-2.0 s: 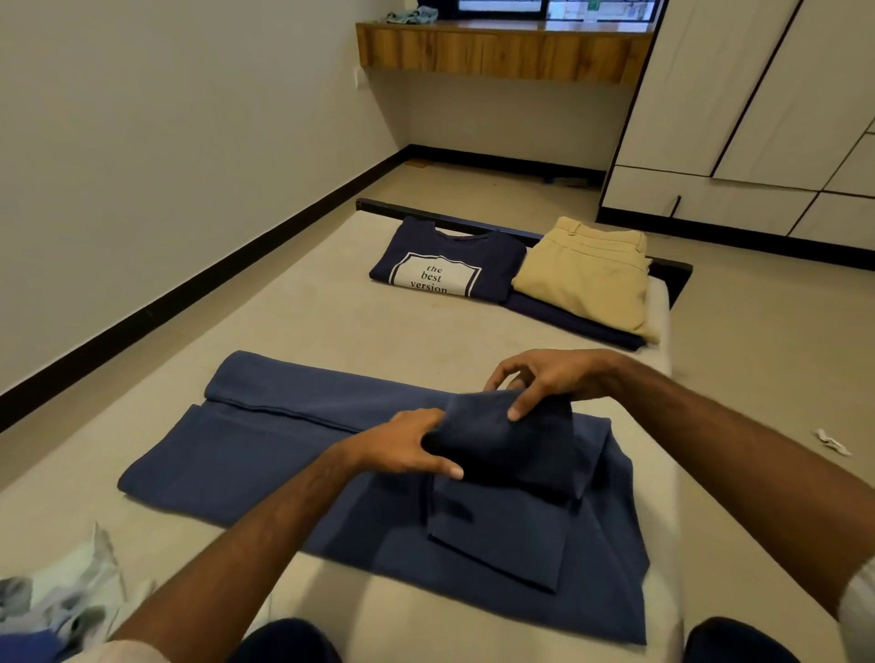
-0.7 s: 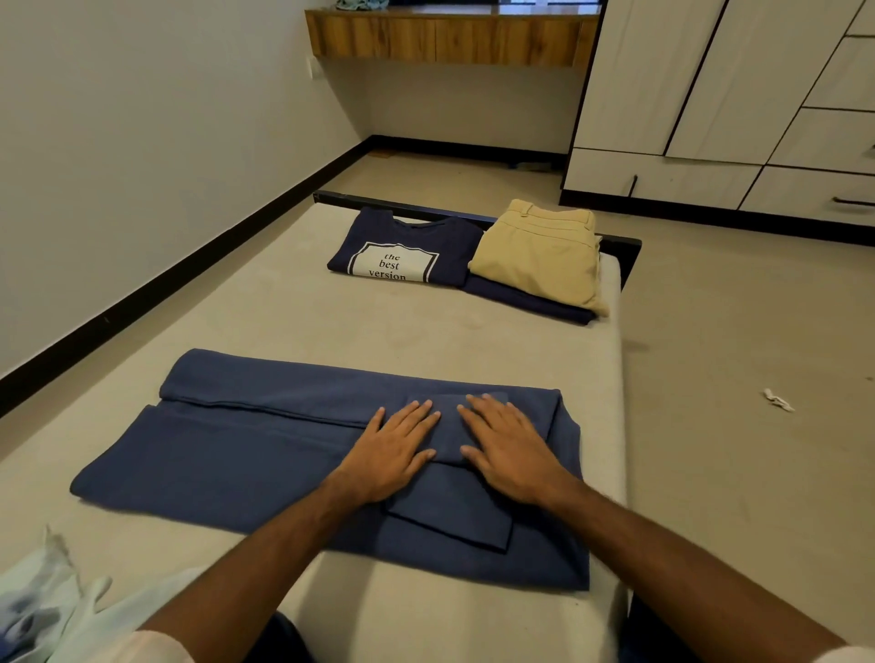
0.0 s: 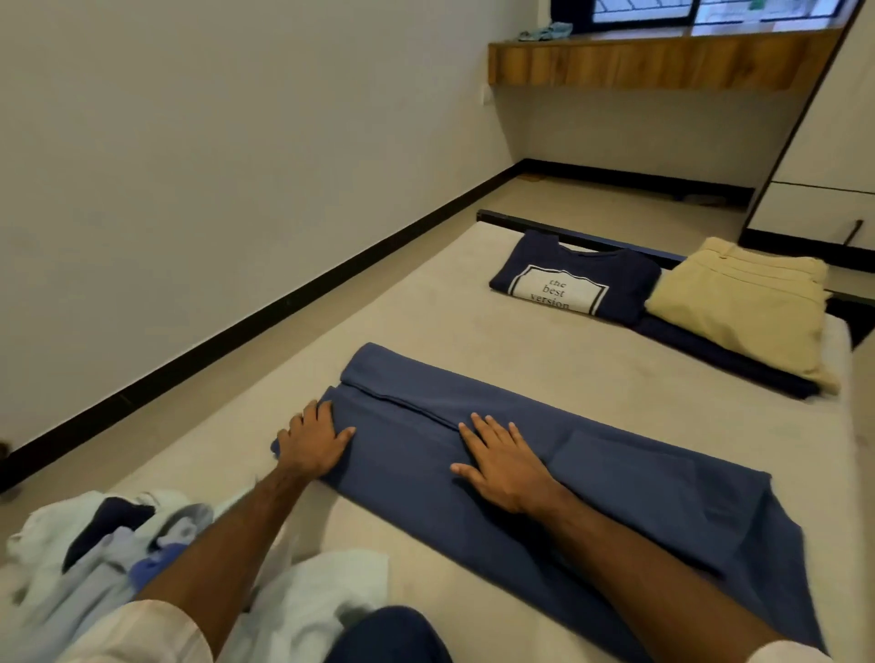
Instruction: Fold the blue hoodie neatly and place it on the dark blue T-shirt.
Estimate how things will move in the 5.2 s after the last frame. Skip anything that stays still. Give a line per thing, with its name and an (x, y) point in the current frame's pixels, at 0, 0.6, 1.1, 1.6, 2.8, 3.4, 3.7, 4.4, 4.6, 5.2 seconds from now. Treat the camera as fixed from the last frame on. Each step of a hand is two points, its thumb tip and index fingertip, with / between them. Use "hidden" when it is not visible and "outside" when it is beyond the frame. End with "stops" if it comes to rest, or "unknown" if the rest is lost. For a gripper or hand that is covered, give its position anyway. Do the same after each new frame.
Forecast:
blue hoodie (sweatshirt): (540, 485) (460, 473) (494, 478) (572, 516) (608, 528) (701, 557) (695, 564) (667, 520) (657, 357) (546, 485)
left hand: (350, 423)/(323, 406) (341, 400)/(320, 429) (360, 362)/(346, 365) (527, 449)/(515, 433) (527, 387)/(520, 384) (642, 469)/(633, 437) (637, 490)/(594, 480) (665, 470)/(648, 411) (603, 373)/(671, 333) (462, 468)/(428, 474)
right hand: (451, 456)/(460, 417) (375, 364)/(386, 356) (402, 330)/(400, 319) (558, 393)/(548, 383) (547, 454)/(556, 421) (749, 533)/(748, 497) (768, 567)/(811, 511) (688, 467)/(672, 464) (714, 366)/(664, 356) (611, 460)/(613, 477)

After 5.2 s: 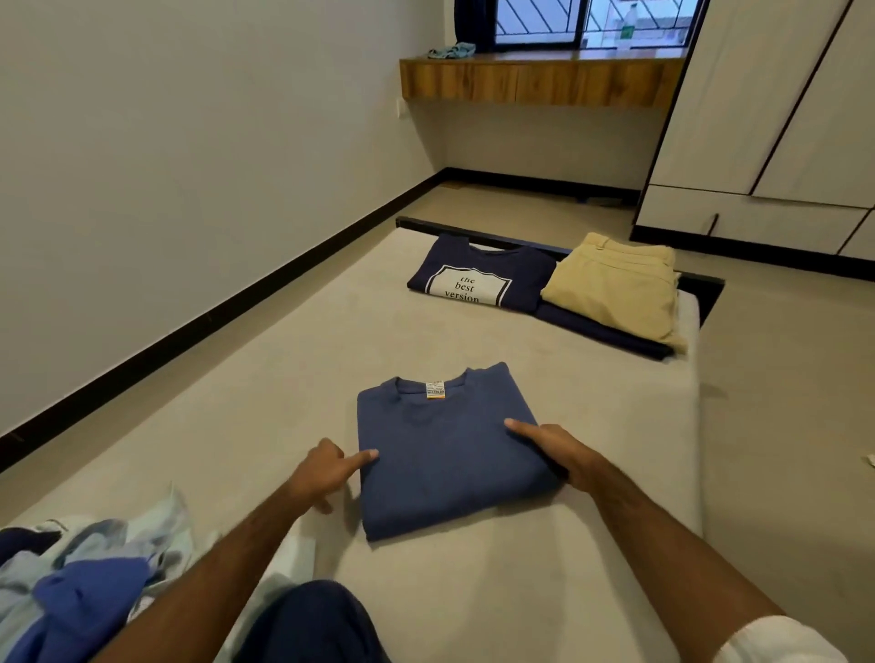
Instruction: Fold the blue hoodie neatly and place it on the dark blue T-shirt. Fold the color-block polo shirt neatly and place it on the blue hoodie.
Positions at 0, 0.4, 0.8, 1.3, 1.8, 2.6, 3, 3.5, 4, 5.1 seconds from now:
blue hoodie (sweatshirt): (448, 451) (450, 433) (463, 309) (487, 263) stops
color-block polo shirt: (75, 591) (75, 591) hidden hidden hidden outside outside outside (162, 609) (273, 590)
left hand: (377, 449)/(349, 460) (405, 424)/(397, 425) (409, 289)/(399, 293) (430, 289)/(424, 273) (442, 340)/(434, 321) (89, 563)/(87, 536) (8, 637)/outside outside (74, 431)/(100, 429) (191, 559)/(240, 506)
right hand: (505, 424)/(512, 440) (503, 431)/(507, 413) (512, 293)/(519, 282) (509, 289)/(528, 275) (492, 338)/(519, 317) (228, 555)/(238, 529) outside/(78, 612) (32, 385)/(24, 369) (145, 495)/(113, 483) (341, 510)/(326, 525)

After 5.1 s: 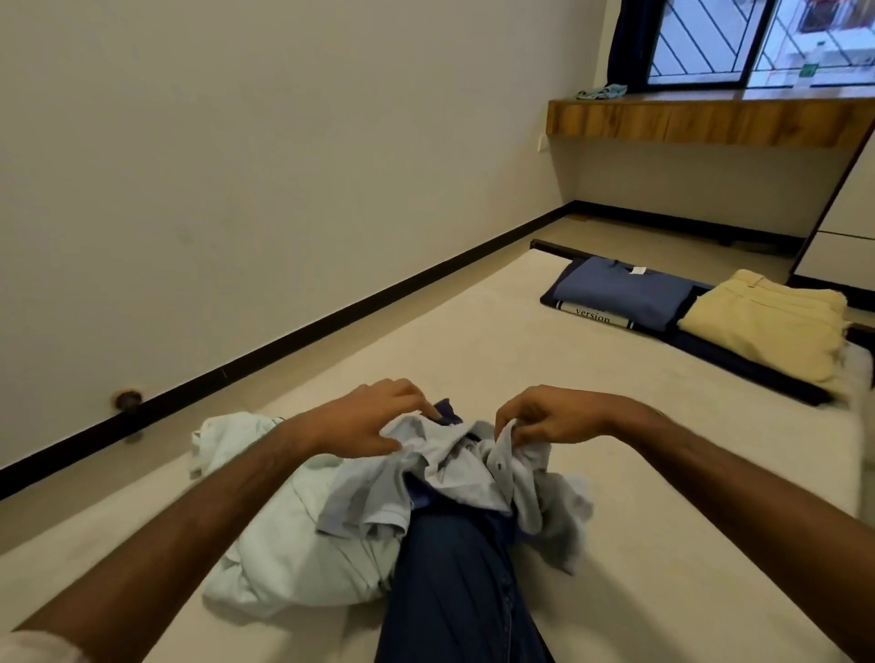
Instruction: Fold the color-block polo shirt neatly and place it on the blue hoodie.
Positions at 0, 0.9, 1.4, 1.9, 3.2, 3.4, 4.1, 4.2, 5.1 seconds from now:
color-block polo shirt: (458, 478) (479, 463) (504, 490) (485, 487) (476, 490) (478, 487) (481, 492) (480, 491) (474, 486)
left hand: (404, 444)/(436, 418) (447, 380)/(459, 384) (494, 469)/(485, 462) (468, 465)/(466, 451) (484, 438)/(473, 421) (489, 443)/(480, 416) (484, 457)/(477, 468) (477, 453)/(475, 461) (476, 421)/(475, 417)
right hand: (509, 438)/(498, 445) (575, 403)/(551, 399) (559, 435)/(575, 425) (506, 430)/(511, 437) (489, 444)/(493, 444) (497, 445)/(495, 444) (499, 448)/(493, 459) (505, 448)/(500, 449) (501, 424)/(499, 417)

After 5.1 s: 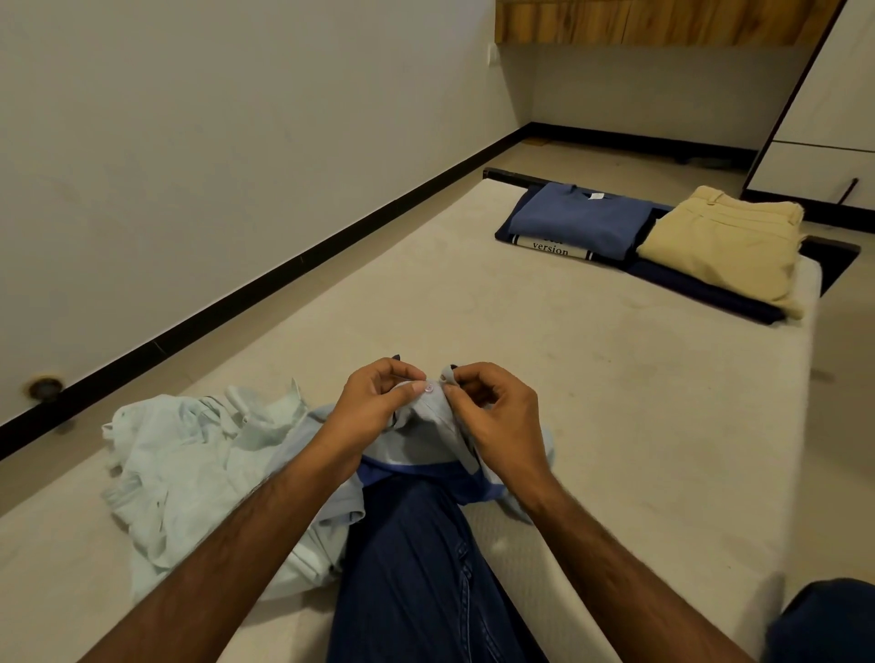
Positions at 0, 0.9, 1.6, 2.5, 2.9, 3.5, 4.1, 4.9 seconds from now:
left hand: (422, 386)/(421, 381) (430, 399)/(439, 386) (421, 396)/(422, 390) (428, 408)/(418, 379) (422, 398)/(415, 379) (428, 399)/(432, 387) (416, 405)/(420, 394) (431, 402)/(418, 374)
right hand: (449, 387)/(446, 379) (431, 406)/(434, 403) (430, 401)/(431, 395) (438, 401)/(436, 394) (439, 403)/(441, 396) (436, 408)/(436, 404) (434, 404)/(434, 398) (425, 408)/(435, 401)

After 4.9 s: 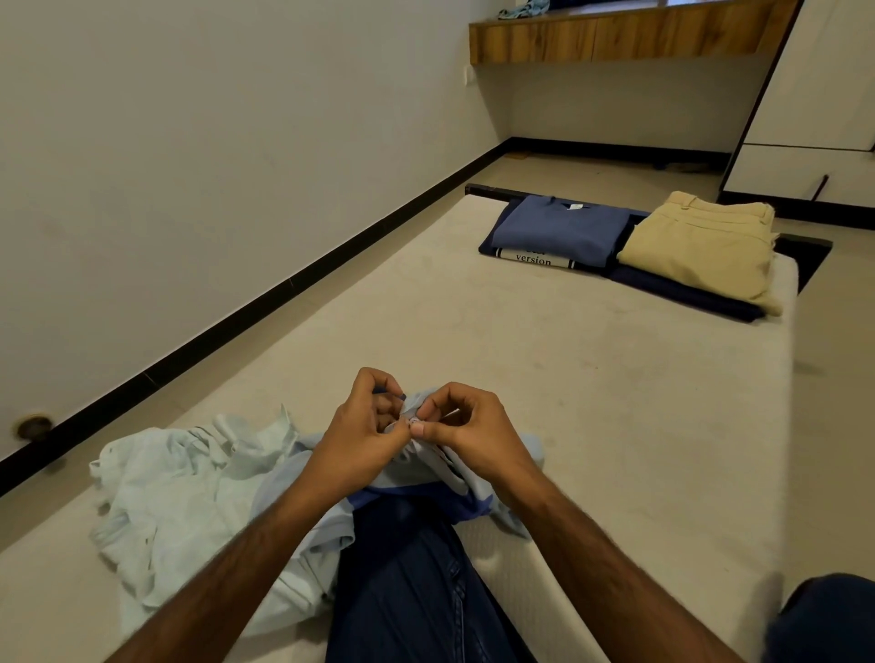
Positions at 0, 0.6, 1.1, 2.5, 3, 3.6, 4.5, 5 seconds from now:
color-block polo shirt: (427, 478) (411, 405) (451, 374) (447, 425) (495, 387) (495, 390) (477, 392) (520, 321)
left hand: (414, 420)/(401, 392) (420, 292)/(410, 246) (414, 313)/(410, 324) (422, 336)/(419, 330) (528, 330)/(489, 305) (551, 300)/(534, 297) (507, 266)/(515, 277) (481, 300)/(487, 297)
right hand: (410, 426)/(419, 419) (450, 285)/(441, 279) (497, 188)/(509, 204) (515, 344)/(493, 350) (544, 160)/(550, 158) (542, 180)/(555, 182) (517, 255)/(518, 268) (646, 88)/(631, 114)

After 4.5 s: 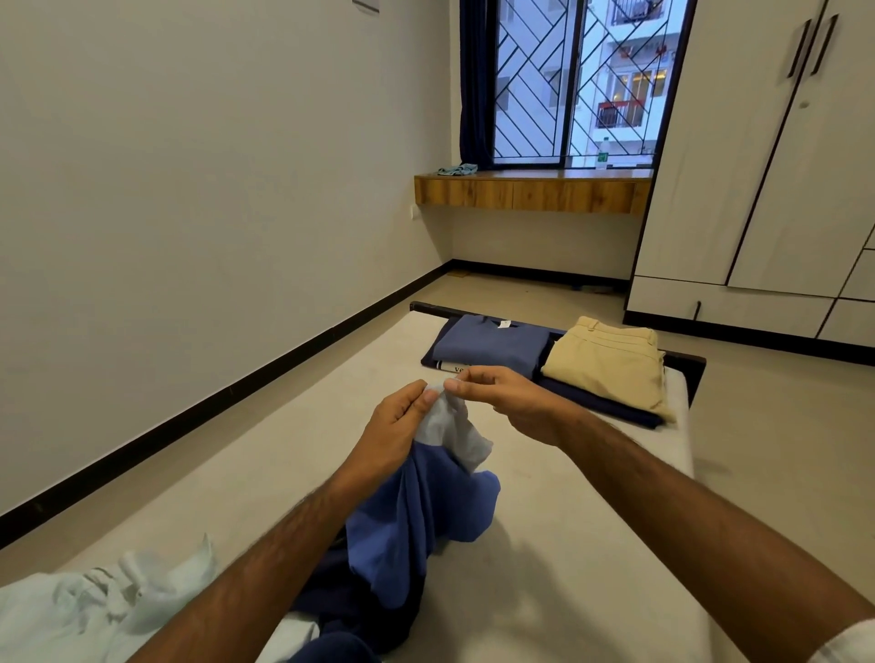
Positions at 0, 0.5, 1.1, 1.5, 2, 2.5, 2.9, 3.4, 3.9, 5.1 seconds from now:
color-block polo shirt: (410, 513) (449, 440) (414, 462) (434, 444) (424, 452) (430, 448) (409, 391) (385, 322) (410, 344) (412, 430)
left hand: (434, 393)/(443, 401) (416, 420)/(420, 417) (408, 359)/(407, 346) (385, 380)/(377, 371) (387, 398)/(379, 373) (304, 369)/(298, 368) (236, 275)/(256, 272) (201, 202)/(210, 168) (216, 204)/(234, 225) (242, 506)/(288, 465)
right hand: (443, 383)/(447, 392) (528, 266)/(522, 280) (412, 356)/(411, 354) (468, 329)/(464, 332) (425, 339)/(417, 340) (472, 363)/(468, 347) (537, 285)/(521, 291) (548, 223)/(546, 156) (522, 260)/(501, 265) (542, 505)/(493, 481)

